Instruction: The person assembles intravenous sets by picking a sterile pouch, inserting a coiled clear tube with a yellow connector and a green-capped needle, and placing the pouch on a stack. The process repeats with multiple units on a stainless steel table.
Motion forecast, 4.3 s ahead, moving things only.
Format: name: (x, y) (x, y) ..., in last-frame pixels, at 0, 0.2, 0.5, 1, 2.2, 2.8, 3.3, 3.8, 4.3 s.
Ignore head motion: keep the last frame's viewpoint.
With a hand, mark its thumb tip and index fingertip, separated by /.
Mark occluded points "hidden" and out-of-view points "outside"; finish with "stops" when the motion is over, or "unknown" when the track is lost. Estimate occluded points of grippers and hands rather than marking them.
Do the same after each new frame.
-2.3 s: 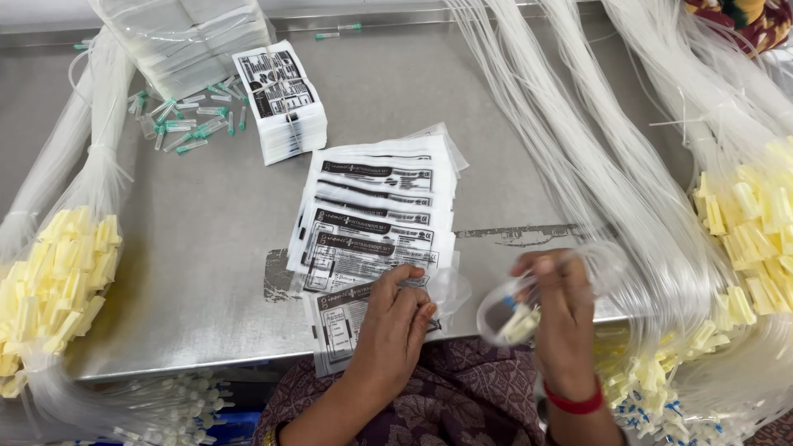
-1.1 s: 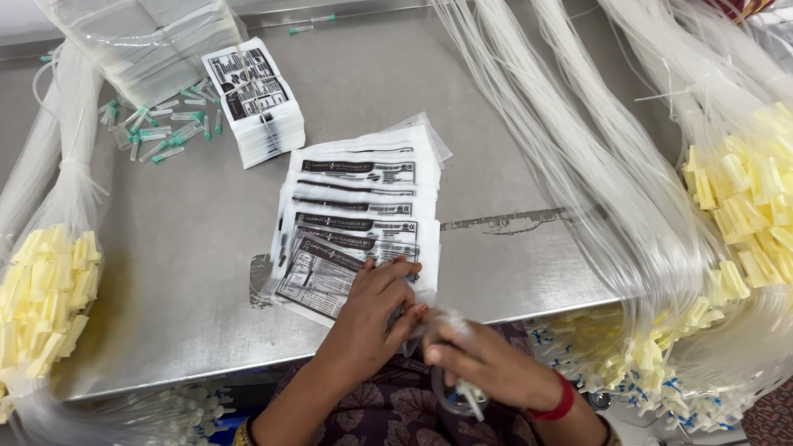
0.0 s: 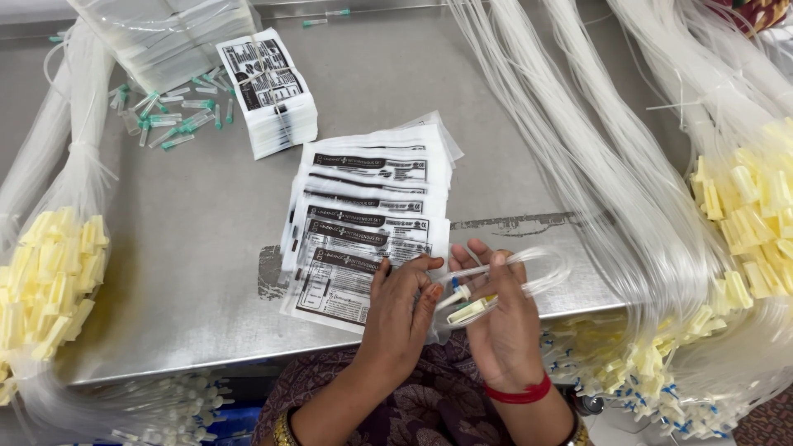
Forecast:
coiled clear IV tube with yellow connector: (496, 287) (476, 295) (449, 301) (421, 307) hidden hidden hidden hidden hidden
clear printed pouch: (359, 295) (360, 301) (364, 298) (372, 304) hidden hidden hidden hidden hidden
coiled clear IV tube with yellow connector: hidden hidden hidden hidden hidden (464, 323) (393, 307) (377, 319) (357, 354)
left hand: (436, 284)/(434, 291) (435, 284)/(433, 294) (431, 283)/(436, 290) (440, 290)/(448, 296) (324, 409)/(323, 392) (432, 377)/(438, 395) (382, 343)/(398, 348) (368, 351)/(382, 366) (368, 430)/outside
right hand: (502, 253)/(485, 249) (505, 261)/(475, 252) (441, 291)/(448, 244) (454, 317)/(458, 267) (617, 351)/(617, 352) (503, 304)/(501, 289) (442, 387)/(458, 379) (416, 361)/(423, 362) (469, 269)/(456, 273)

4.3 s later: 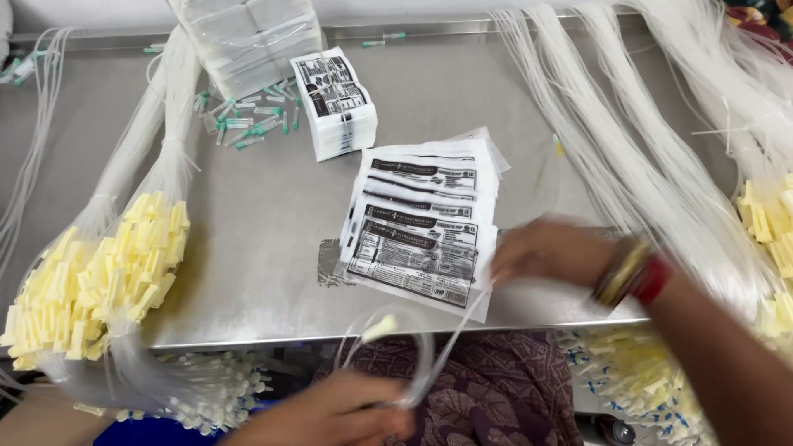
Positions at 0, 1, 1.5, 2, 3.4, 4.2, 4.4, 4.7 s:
coiled clear IV tube with yellow connector: (390, 353) (435, 358) (493, 382) (566, 270) (519, 287) (467, 319) (442, 334) (415, 332)
clear printed pouch: (415, 263) (415, 263) (415, 263) (406, 253) (405, 266) (402, 330) (413, 334) (413, 332)
left hand: (401, 425)/(386, 441) (441, 392)/(442, 334) (473, 424)/(482, 436) (484, 305)/(459, 286) (474, 285)/(471, 291) (467, 309)/(467, 311) (470, 318)/(472, 320) (461, 325)/(460, 328)
right hand: (499, 279)/(486, 283) (453, 332)/(443, 313) (485, 354)/(459, 358) (576, 246)/(564, 245) (506, 267)/(488, 254) (543, 341)/(536, 291) (490, 336)/(499, 316) (454, 373)/(469, 363)

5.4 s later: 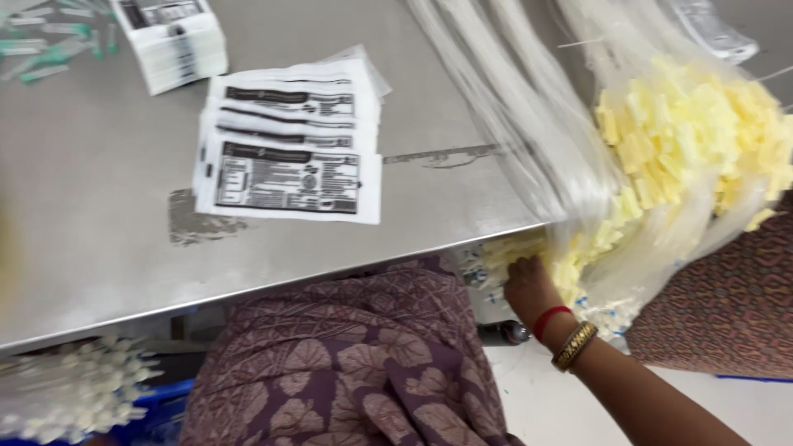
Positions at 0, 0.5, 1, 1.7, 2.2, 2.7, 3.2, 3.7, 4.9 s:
coiled clear IV tube with yellow connector: hidden hidden (435, 281) (315, 272) (241, 281) (252, 276) (277, 272) (304, 300) (451, 170)
left hand: (121, 420)/(115, 408) (409, 323)/(408, 302) (409, 306)/(408, 273) (310, 306)/(325, 307) (232, 278)/(266, 283) (206, 287)/(226, 281) (279, 302)/(296, 328) (316, 317)/(293, 275) (378, 207)/(349, 191)
right hand: (520, 291)/(522, 290) (503, 294)/(503, 282) (459, 279)/(449, 255) (391, 365)/(403, 353) (340, 333)/(350, 324) (347, 308)/(346, 309) (328, 309)/(328, 306) (319, 253)/(301, 243) (460, 146)/(451, 144)

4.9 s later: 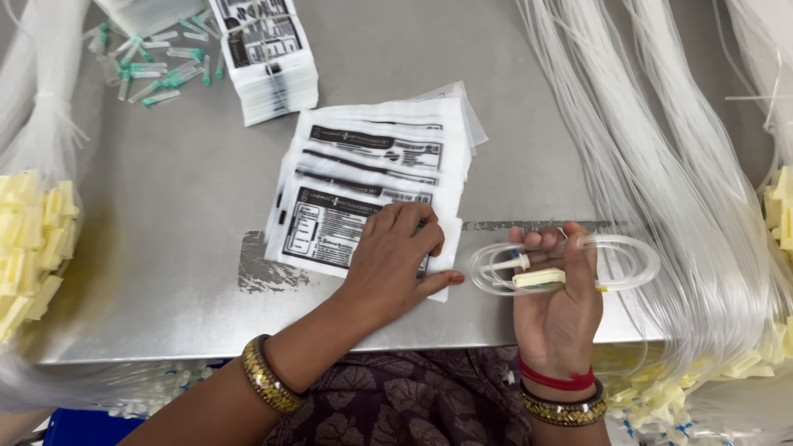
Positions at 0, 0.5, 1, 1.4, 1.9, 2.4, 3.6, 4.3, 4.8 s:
coiled clear IV tube with yellow connector: (561, 264) (547, 252) (520, 270) (473, 307) (425, 346) (320, 392) hidden hidden hidden
clear printed pouch: (359, 238) (364, 240) (354, 262) (333, 309) (285, 373) outside hidden hidden hidden
coiled clear IV tube with yellow connector: hidden hidden hidden hidden hidden hidden (446, 423) (353, 327) (294, 357)
left hand: (461, 283)/(432, 257) (436, 270)/(438, 254) (432, 282)/(443, 256) (433, 309)/(435, 299) (402, 336)/(399, 336) (362, 367)/(368, 366) (434, 441)/(454, 339) (296, 316)/(324, 328) (260, 352)/(279, 384)
right hand: (580, 238)/(568, 231) (570, 224)/(552, 214) (523, 238)/(512, 243) (485, 279)/(461, 260) (416, 369)/(480, 265) (408, 389)/(418, 369) (453, 437)/(449, 395) (511, 406)/(508, 391) (544, 356)/(532, 347)

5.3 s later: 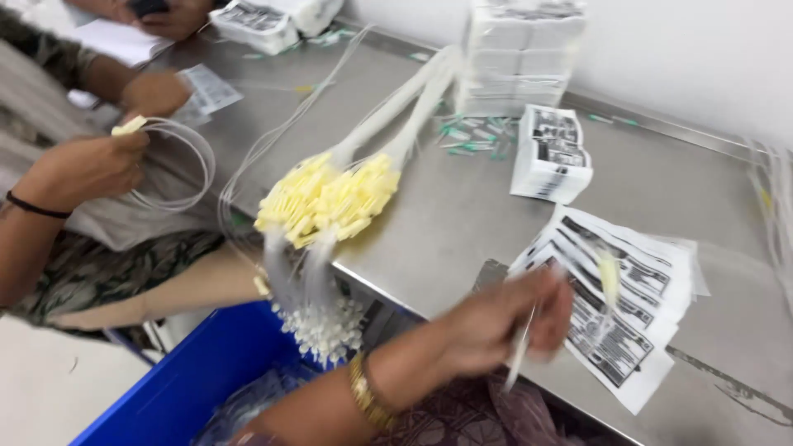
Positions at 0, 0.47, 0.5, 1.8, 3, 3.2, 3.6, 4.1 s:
coiled clear IV tube with yellow connector: (576, 304) (542, 270) (555, 314) outside outside outside outside (774, 385)
clear printed pouch: (592, 332) (592, 332) (592, 332) (592, 332) (592, 332) (592, 332) (576, 302) (597, 286)
left hand: (550, 276)/(546, 325) (552, 300)/(556, 334) (561, 340)/(558, 366) (548, 439)/outside outside (645, 396)/(637, 397) (646, 377)/(625, 349) (699, 373)/(680, 354)

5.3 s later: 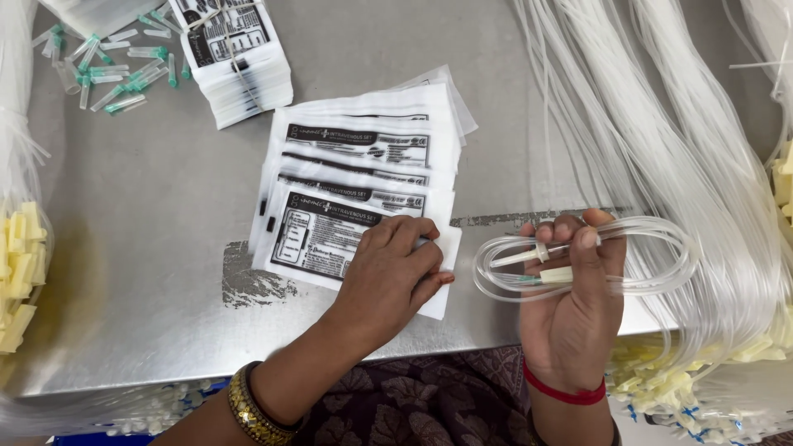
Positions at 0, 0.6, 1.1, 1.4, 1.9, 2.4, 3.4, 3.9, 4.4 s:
coiled clear IV tube with yellow connector: (582, 260) (549, 263) (523, 270) (502, 281) (465, 324) (403, 372) hidden hidden hidden
clear printed pouch: (353, 248) (354, 254) (354, 261) (352, 274) (350, 318) (336, 365) hidden hidden hidden
clear IV tube with yellow connector: hidden hidden hidden hidden hidden hidden hidden outside (528, 399)
left hand: (455, 289)/(426, 275) (433, 280)/(430, 273) (433, 288)/(435, 273) (435, 293)/(432, 289) (438, 318)/(434, 318) (420, 369)/(416, 366) (264, 414)/(264, 381) outside/(569, 440) (465, 424)/(447, 424)
right hand: (590, 234)/(588, 216) (556, 238)/(558, 215) (514, 238)/(520, 234) (516, 253)/(498, 244) (471, 312)/(467, 264) (487, 401)/(496, 328) (546, 403)/(553, 384) outside/(661, 445) unknown

